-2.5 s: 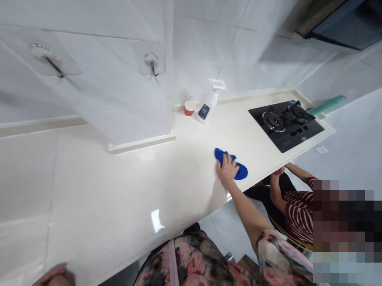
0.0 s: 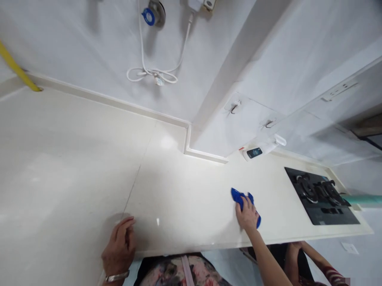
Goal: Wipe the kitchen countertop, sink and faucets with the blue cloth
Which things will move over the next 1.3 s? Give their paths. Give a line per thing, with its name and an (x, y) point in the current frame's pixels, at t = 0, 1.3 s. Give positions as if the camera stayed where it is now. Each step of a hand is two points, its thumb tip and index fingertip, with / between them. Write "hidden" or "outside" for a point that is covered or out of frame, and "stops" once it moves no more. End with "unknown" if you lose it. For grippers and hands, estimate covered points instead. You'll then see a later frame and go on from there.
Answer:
blue cloth: (246, 206) (191, 164)
left hand: (129, 227)/(132, 221) (124, 229)/(124, 226)
right hand: (238, 202)/(240, 196) (184, 174)/(181, 166)

